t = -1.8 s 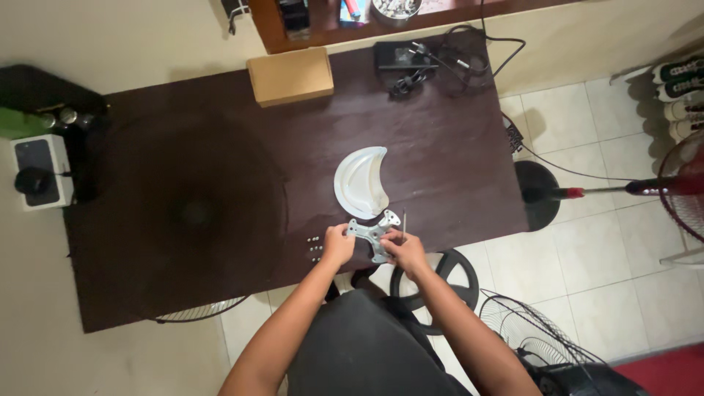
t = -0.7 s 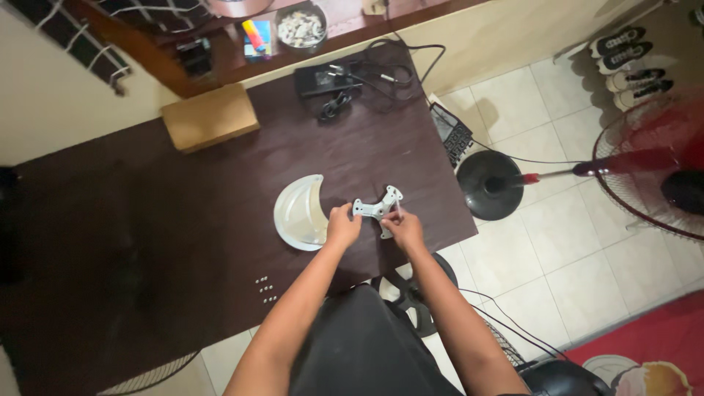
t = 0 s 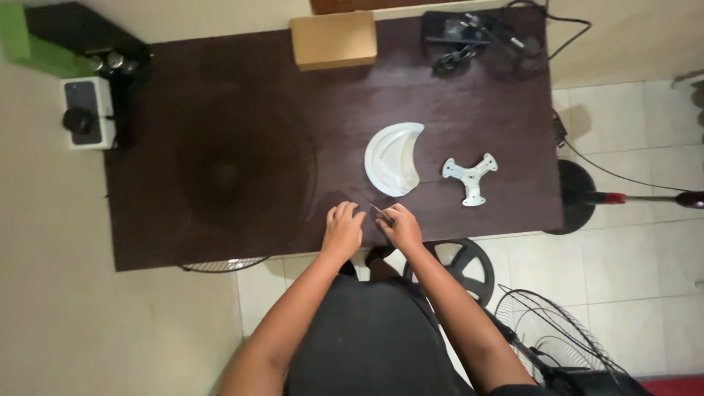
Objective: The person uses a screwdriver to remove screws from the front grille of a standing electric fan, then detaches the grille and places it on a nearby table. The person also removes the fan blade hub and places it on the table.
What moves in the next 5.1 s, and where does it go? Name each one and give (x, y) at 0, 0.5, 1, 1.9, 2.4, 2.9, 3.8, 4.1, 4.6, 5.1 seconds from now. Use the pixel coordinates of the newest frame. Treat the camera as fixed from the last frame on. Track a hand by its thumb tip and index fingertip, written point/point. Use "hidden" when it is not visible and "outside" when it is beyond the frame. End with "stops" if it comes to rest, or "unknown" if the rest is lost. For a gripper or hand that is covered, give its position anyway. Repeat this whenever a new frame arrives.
yellow-handled screwdriver: (384, 216) (379, 214) (469, 281) outside (567, 382) (564, 382) (564, 380) (566, 378) (561, 375) (554, 365)
black standing fan with wire grille: (561, 369) (561, 369) (561, 369) (561, 369) (602, 389) (603, 389) (607, 394) (608, 394) (611, 395) (604, 392)
small silver screw: hidden (374, 218) (403, 213) (403, 213) hidden hidden hidden hidden hidden hidden
left hand: (358, 228)/(363, 214) (355, 239)/(359, 223) (440, 281)/(452, 277) (513, 272)/(507, 249) (600, 321)/(636, 314) (604, 302)/(622, 315) (601, 303)/(621, 315) (601, 302)/(619, 313) (600, 300)/(618, 313) (586, 290)/(603, 307)
right hand: (378, 221)/(380, 215) (379, 223)/(382, 214) (462, 286)/(461, 282) outside/(563, 395) (562, 377)/(584, 377) (562, 378)/(584, 380) (558, 375)/(584, 380) (558, 374)/(585, 380) (553, 370)/(578, 374) (551, 361)/(538, 361)

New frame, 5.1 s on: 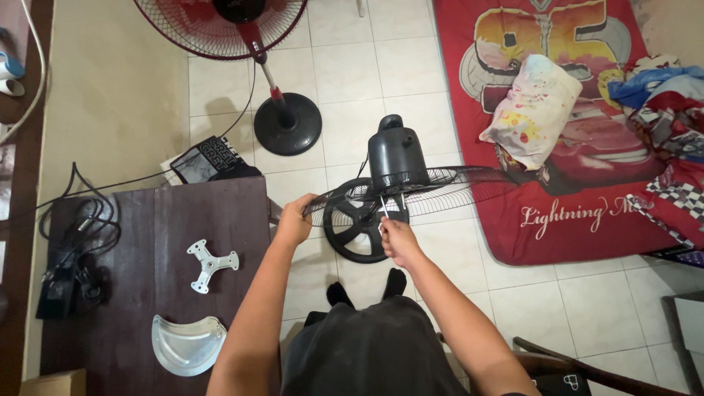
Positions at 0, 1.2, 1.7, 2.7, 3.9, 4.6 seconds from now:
yellow-handled screwdriver: (386, 217) (383, 217) (379, 219) (381, 228) (365, 222) (363, 218)
left hand: (308, 211)/(320, 199) (303, 211)/(312, 197) (303, 212)/(311, 199) (304, 211)/(295, 193) (372, 207)/(367, 206) (367, 194)/(372, 192)
right hand: (384, 219)/(385, 230) (382, 220)/(381, 226) (383, 218)/(376, 227) (385, 226)/(375, 233) (374, 221)/(358, 221) (362, 220)/(359, 223)

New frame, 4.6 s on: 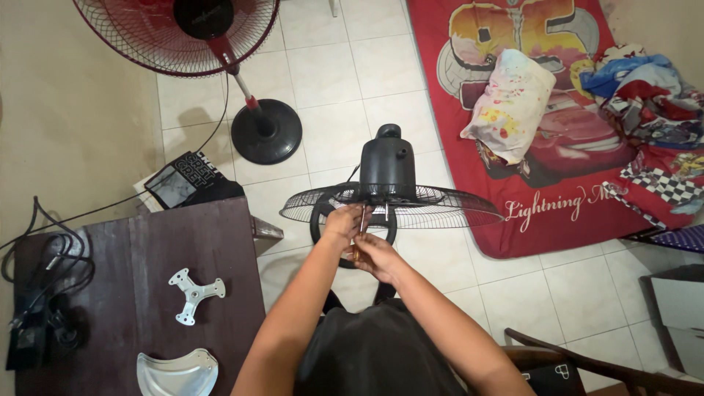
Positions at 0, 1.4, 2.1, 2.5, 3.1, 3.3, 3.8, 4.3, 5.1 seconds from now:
yellow-handled screwdriver: (359, 235) (358, 239) (360, 240) (354, 246) (338, 274) (312, 317) outside outside outside
small silver screw: hidden hidden hidden hidden (326, 276) (309, 309) outside outside outside
left hand: (360, 209)/(364, 205) (355, 204)/(362, 204) (355, 204)/(357, 204) (345, 209)/(348, 210) (321, 287)/(324, 285) (302, 326)/(306, 322) outside outside outside
right hand: (357, 238)/(354, 241) (363, 241)/(354, 242) (356, 242)/(358, 246) (352, 253)/(352, 253) (333, 289)/(332, 281) (305, 330)/(302, 323) outside outside outside

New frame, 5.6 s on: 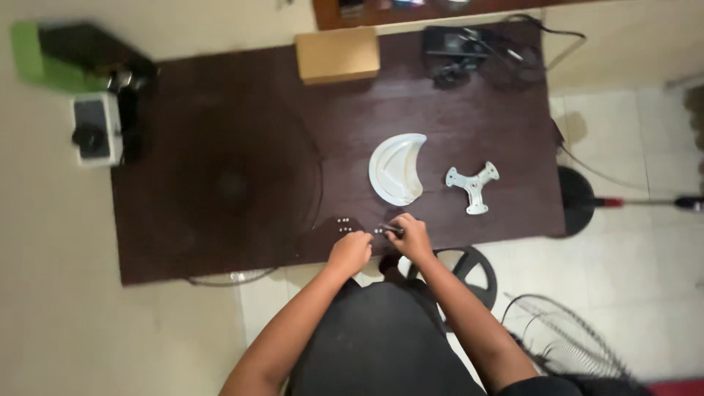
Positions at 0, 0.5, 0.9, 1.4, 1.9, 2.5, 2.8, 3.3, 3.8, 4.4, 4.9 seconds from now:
yellow-handled screwdriver: (394, 230) (509, 334) outside outside outside outside outside outside outside outside outside
black standing fan with wire grille: (567, 369) (567, 369) (567, 369) (564, 325) (543, 323) (546, 325) (546, 321) (548, 320) (547, 315) stops
left hand: (371, 246)/(370, 240) (490, 314)/(492, 312) outside outside/(611, 386) (601, 379)/(598, 383) (593, 377)/(600, 378) (594, 375)/(599, 376) (603, 374)/(603, 378) (615, 377)/(600, 372) (609, 377)/(609, 373) (612, 376)/(609, 371)
right hand: (388, 232)/(391, 224) (503, 328)/(502, 330) outside outside outside outside outside outside outside outside outside

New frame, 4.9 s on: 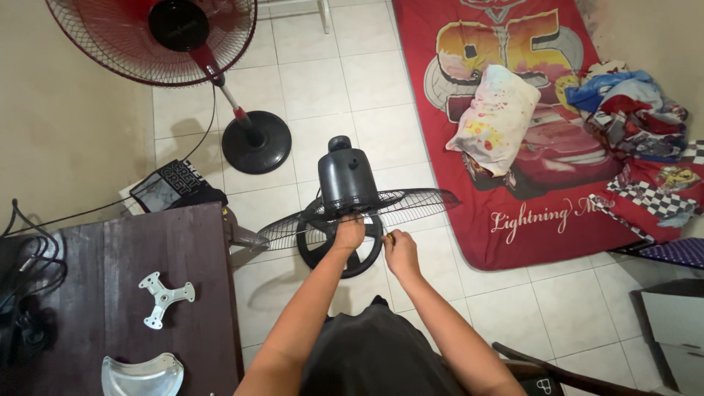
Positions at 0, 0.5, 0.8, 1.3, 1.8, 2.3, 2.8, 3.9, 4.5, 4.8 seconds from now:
right hand: (386, 236)/(391, 240) (384, 243)/(385, 245) (389, 236)/(381, 244) (379, 237)/(384, 242) (371, 237)/(374, 239) (377, 239)/(382, 237) (375, 239)/(381, 238) (373, 237)/(377, 239) (374, 234)/(381, 239) (379, 232)/(371, 240)

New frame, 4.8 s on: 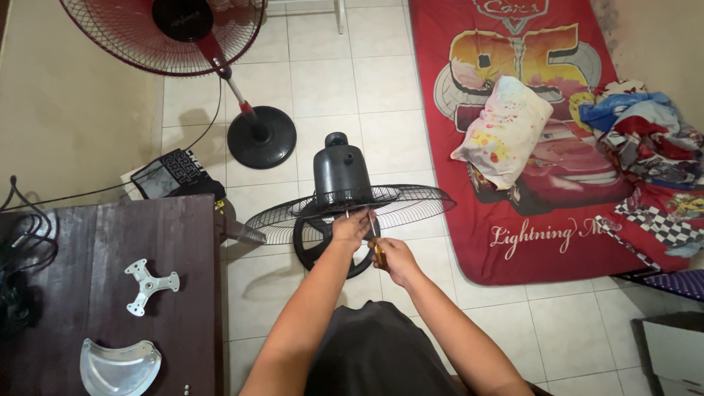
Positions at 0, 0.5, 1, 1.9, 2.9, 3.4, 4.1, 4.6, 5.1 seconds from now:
yellow-handled screwdriver: (376, 245) (375, 247) (380, 250) (273, 340) outside outside outside outside (254, 323)
small silver screw: hidden hidden hidden (267, 353) outside outside outside outside outside
left hand: (366, 210)/(365, 209) (365, 210)/(365, 208) (359, 218)/(357, 215) (259, 371)/(229, 357) outside outside outside outside (218, 369)/(211, 356)
right hand: (379, 239)/(371, 246) (376, 242)/(372, 248) (379, 248)/(377, 252) (267, 365)/(268, 355) outside outside outside outside (245, 331)/(251, 325)

